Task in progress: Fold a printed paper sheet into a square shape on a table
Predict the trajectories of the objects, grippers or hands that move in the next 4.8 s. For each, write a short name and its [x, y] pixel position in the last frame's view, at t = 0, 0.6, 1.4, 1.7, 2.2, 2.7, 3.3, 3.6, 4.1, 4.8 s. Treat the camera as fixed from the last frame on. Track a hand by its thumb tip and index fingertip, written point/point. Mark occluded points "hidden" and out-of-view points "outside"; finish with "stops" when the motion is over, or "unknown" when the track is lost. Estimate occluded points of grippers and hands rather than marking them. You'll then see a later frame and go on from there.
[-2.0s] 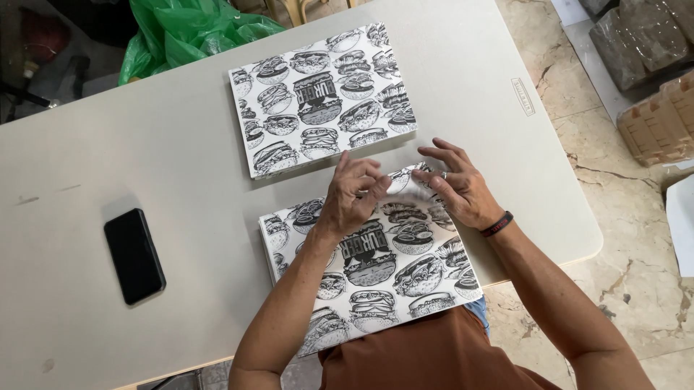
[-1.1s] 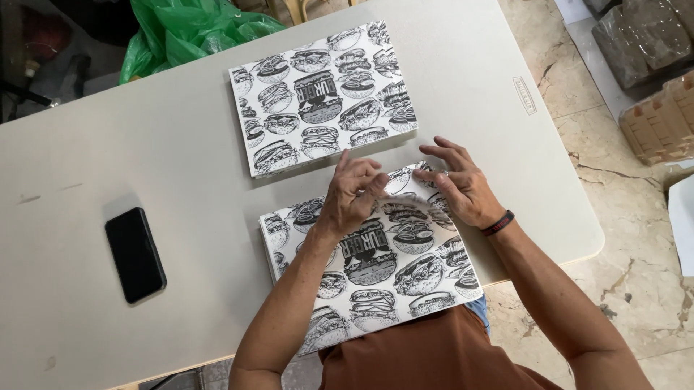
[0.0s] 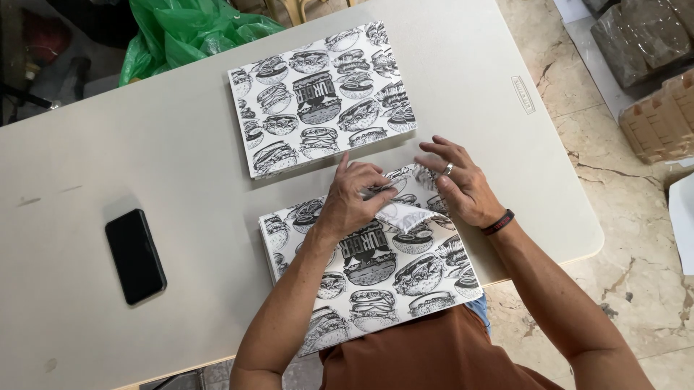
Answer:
left hand: [396, 193]/[390, 186] [389, 175]/[384, 201] [394, 192]/[390, 186] [391, 180]/[386, 163] [396, 190]/[388, 191] [402, 192]/[385, 199] [396, 193]/[391, 167] [388, 178]/[389, 167] [394, 188]/[389, 189] [397, 194]/[388, 180]
right hand: [438, 178]/[415, 158] [438, 176]/[413, 174] [430, 186]/[402, 179] [438, 175]/[413, 172] [431, 182]/[405, 177] [441, 174]/[414, 173] [444, 173]/[415, 167] [436, 174]/[412, 173] [431, 181]/[405, 175] [419, 192]/[427, 190]

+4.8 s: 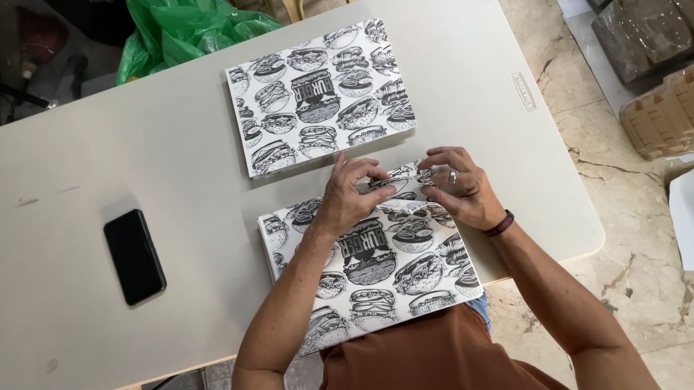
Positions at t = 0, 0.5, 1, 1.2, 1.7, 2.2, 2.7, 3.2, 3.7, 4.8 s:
left hand: [396, 193]/[387, 179] [399, 194]/[399, 179] [395, 193]/[402, 186] [394, 198]/[399, 195] [389, 199]/[390, 198] [384, 183]/[380, 203] [400, 201]/[389, 195] [395, 198]/[388, 193] [393, 194]/[393, 173] [394, 195]/[393, 190]
right hand: [418, 191]/[426, 189] [422, 191]/[432, 194] [421, 192]/[435, 196] [419, 198]/[435, 197] [424, 195]/[426, 194] [439, 191]/[419, 175] [432, 182]/[411, 173] [424, 193]/[403, 178] [426, 191]/[428, 187] [426, 191]/[426, 190]

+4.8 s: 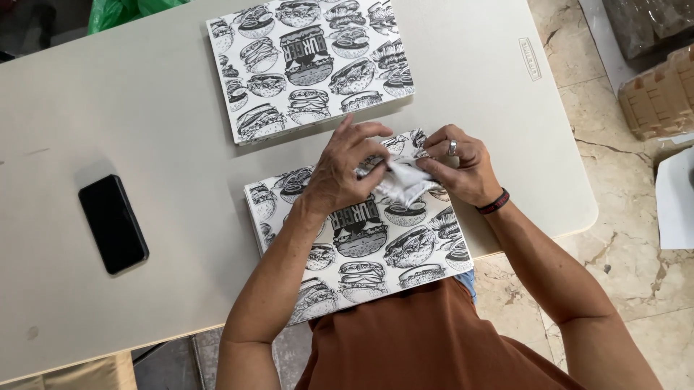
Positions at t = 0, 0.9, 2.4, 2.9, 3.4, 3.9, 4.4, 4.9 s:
left hand: [388, 165]/[388, 159] [393, 172]/[382, 168] [392, 167]/[386, 156] [392, 162]/[377, 169] [391, 156]/[377, 176] [391, 166]/[382, 163] [390, 155]/[377, 173] [392, 159]/[378, 141]
right hand: [422, 162]/[421, 161] [422, 156]/[405, 143] [440, 142]/[413, 138] [428, 150]/[404, 146] [436, 142]/[411, 139] [434, 146]/[408, 137] [432, 145]/[410, 141] [445, 138]/[416, 133]

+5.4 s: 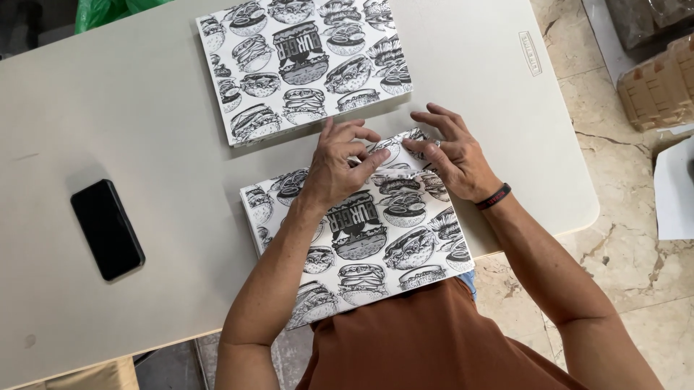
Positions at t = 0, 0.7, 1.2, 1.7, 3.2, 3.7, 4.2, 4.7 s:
left hand: [391, 155]/[370, 170] [378, 140]/[380, 172] [391, 164]/[375, 171] [391, 165]/[378, 163] [389, 159]/[373, 170] [387, 161]/[382, 157] [388, 148]/[380, 171] [391, 157]/[376, 151]
right hand: [426, 145]/[404, 142] [447, 140]/[418, 120] [442, 141]/[413, 138] [428, 152]/[403, 144] [435, 147]/[412, 145] [447, 144]/[415, 129] [436, 145]/[411, 142] [451, 140]/[417, 129]

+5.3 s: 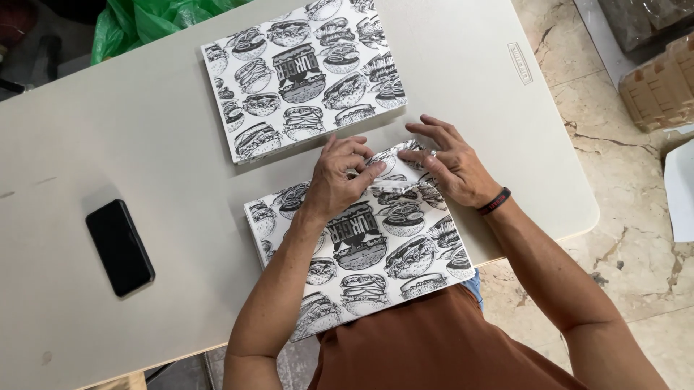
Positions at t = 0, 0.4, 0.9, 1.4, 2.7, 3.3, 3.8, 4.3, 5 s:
left hand: [385, 168]/[368, 181] [374, 155]/[368, 185] [386, 170]/[367, 161] [384, 167]/[366, 181] [377, 155]/[371, 181] [382, 166]/[366, 160] [383, 163]/[364, 179] [381, 157]/[370, 182] [377, 153]/[367, 183]
right hand: [426, 157]/[399, 154] [434, 149]/[407, 151] [436, 150]/[406, 144] [424, 155]/[398, 155] [442, 148]/[405, 148] [440, 150]/[405, 143] [427, 157]/[399, 157] [435, 151]/[406, 152] [437, 149]/[408, 149]

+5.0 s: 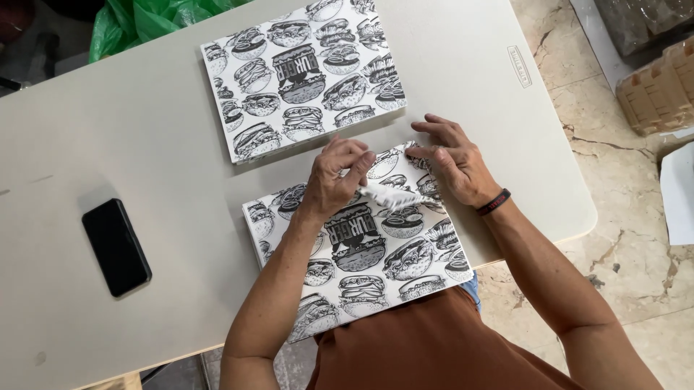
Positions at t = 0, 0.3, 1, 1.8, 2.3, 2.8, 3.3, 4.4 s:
left hand: [376, 155]/[367, 184] [382, 165]/[365, 180] [380, 164]/[365, 184] [386, 173]/[369, 181] [387, 180]/[381, 173] [384, 182]/[381, 177] [382, 171]/[380, 165] [387, 174]/[368, 182]
right hand: [437, 151]/[408, 151] [426, 159]/[399, 159] [434, 154]/[404, 155] [411, 169]/[413, 171] [406, 172]/[418, 177] [406, 173]/[413, 175] [414, 171]/[416, 173] [417, 163]/[396, 162]

